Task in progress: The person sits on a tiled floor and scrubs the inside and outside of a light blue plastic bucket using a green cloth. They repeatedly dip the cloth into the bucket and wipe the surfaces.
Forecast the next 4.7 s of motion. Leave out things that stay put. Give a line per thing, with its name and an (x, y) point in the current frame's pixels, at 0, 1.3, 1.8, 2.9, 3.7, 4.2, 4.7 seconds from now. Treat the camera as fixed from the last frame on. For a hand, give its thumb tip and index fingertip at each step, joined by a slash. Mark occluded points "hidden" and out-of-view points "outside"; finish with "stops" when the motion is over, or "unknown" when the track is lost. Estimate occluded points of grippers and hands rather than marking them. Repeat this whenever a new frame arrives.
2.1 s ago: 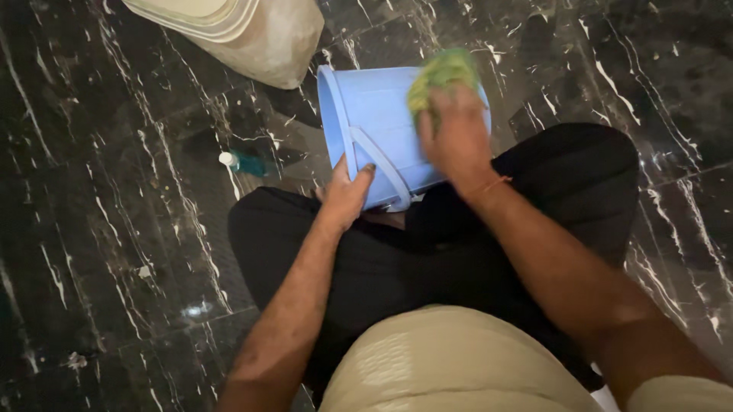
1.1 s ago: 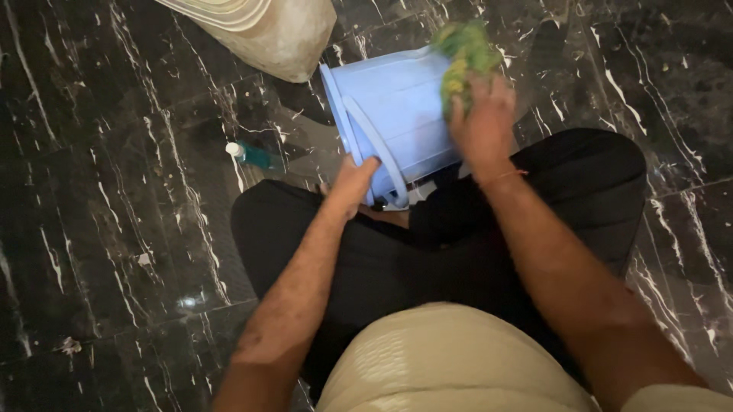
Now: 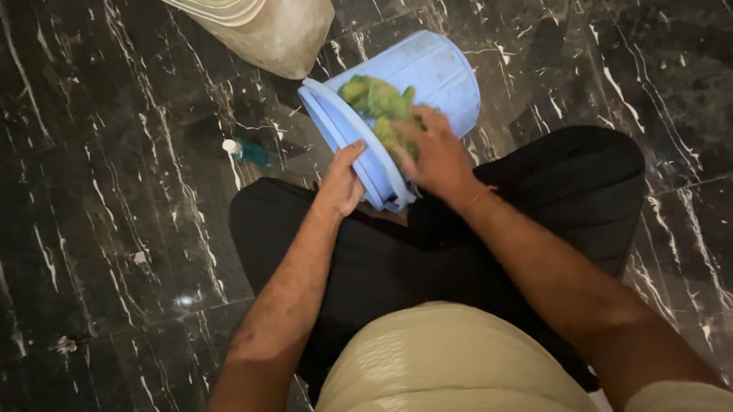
light blue plastic bucket: (395, 114) (384, 108) (385, 92) (380, 90) (382, 93) (387, 99) (375, 103)
green and yellow cloth: (381, 110) (406, 92) (362, 134) (384, 123) (446, 71) (428, 69) (441, 61)
left hand: (360, 142)/(372, 134) (330, 132)/(355, 125) (315, 128)/(341, 112) (301, 134)/(328, 116) (362, 143)/(367, 148) (386, 157)/(384, 154) (399, 174)/(397, 173)
right hand: (398, 149)/(399, 121) (410, 124)/(410, 101) (387, 162)/(374, 149) (391, 174)/(380, 154) (444, 108)/(453, 69) (439, 114)/(449, 89) (451, 98)/(458, 73)

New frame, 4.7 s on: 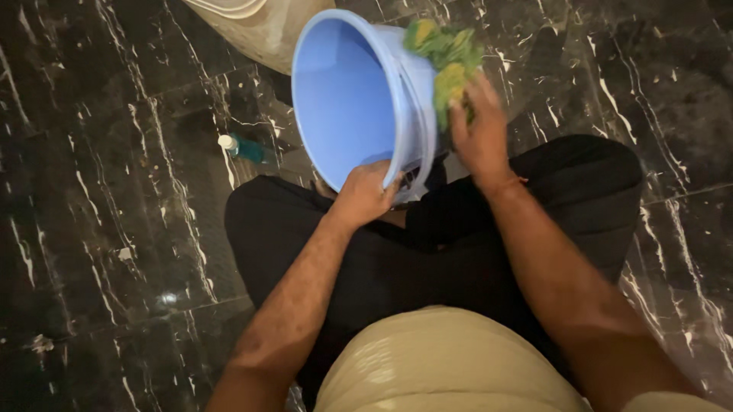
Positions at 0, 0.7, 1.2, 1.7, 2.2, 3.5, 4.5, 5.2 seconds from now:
light blue plastic bucket: (378, 103) (380, 99) (364, 111) (377, 108) (383, 112) (392, 119) (394, 119) (399, 122)
green and yellow cloth: (447, 63) (478, 66) (433, 90) (468, 80) (475, 82) (421, 79) (471, 77) (434, 88)
left hand: (400, 175)/(398, 174) (391, 185)/(418, 163) (410, 203)/(405, 164) (422, 158)/(415, 128) (397, 192)/(410, 162) (407, 187)/(406, 175) (407, 184)/(407, 151) (393, 172)/(400, 152)
right hand: (455, 101)/(462, 76) (474, 88)/(466, 72) (433, 120)/(439, 95) (460, 93)/(466, 80) (470, 88)/(476, 77) (434, 128)/(439, 97) (461, 94)/(472, 77) (436, 121)/(441, 100)

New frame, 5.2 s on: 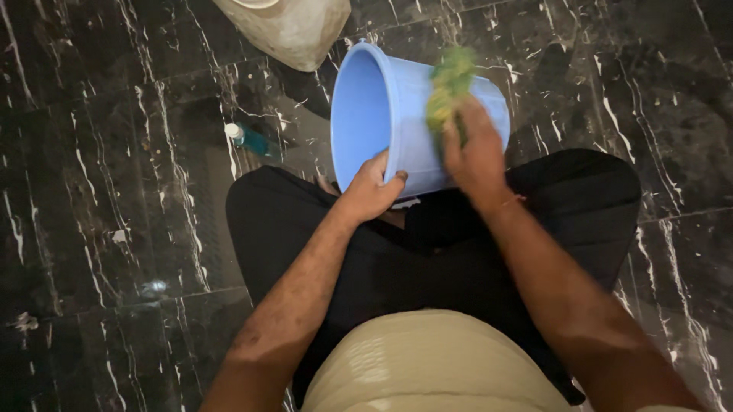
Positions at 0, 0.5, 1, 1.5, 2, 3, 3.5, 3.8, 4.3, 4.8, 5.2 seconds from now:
light blue plastic bucket: (412, 124) (414, 125) (414, 127) (417, 139) (420, 139) (425, 141) (407, 128) (412, 134) (415, 124) stops
green and yellow cloth: (450, 92) (503, 89) (504, 87) (427, 82) (405, 102) (437, 103) (446, 98) (460, 81) (429, 84) (408, 100) (497, 84)
left hand: (403, 173)/(411, 153) (407, 175)/(412, 153) (408, 168)/(409, 159) (403, 154)/(399, 137) (388, 142)/(400, 132) (401, 151)/(413, 143) (403, 165)/(404, 133) (401, 150)/(395, 121) (392, 151)/(394, 122) (399, 152)/(397, 132) (401, 157)/(401, 133)
right hand: (450, 125)/(456, 104) (493, 95)/(505, 79) (501, 81)/(520, 48) (439, 99)/(455, 55) (417, 134)/(420, 114) (443, 131)/(441, 103) (445, 128)/(448, 104) (466, 102)/(471, 81) (441, 119)/(446, 97) (418, 145)/(418, 116) (483, 99)/(488, 84)

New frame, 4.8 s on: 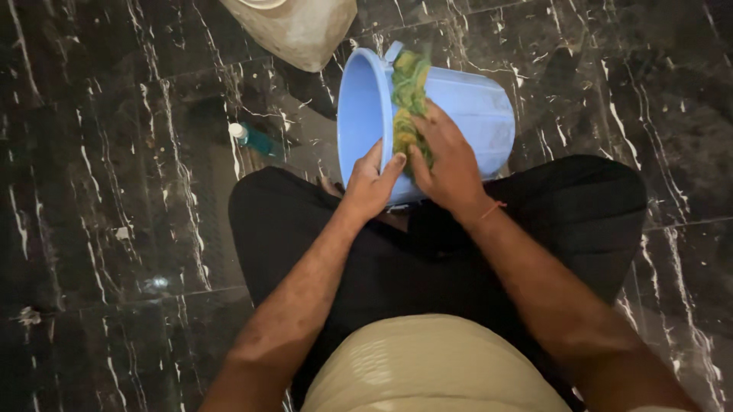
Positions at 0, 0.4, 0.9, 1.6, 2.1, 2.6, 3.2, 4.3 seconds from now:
green and yellow cloth: (410, 103) (498, 88) (503, 91) (487, 88) (502, 91) (463, 83) (464, 82) (418, 102)
left hand: (400, 155)/(399, 135) (402, 159)/(402, 136) (399, 152)/(390, 121) (411, 166)/(389, 121) (408, 162)/(405, 133) (399, 149)/(394, 127) (399, 165)/(397, 145) (422, 194)/(401, 139)
right hand: (419, 148)/(420, 119) (484, 103)/(490, 88) (497, 89)/(510, 69) (477, 110)/(488, 90) (500, 89)/(513, 74) (467, 111)/(477, 92) (472, 105)/(474, 91) (426, 147)/(433, 119)

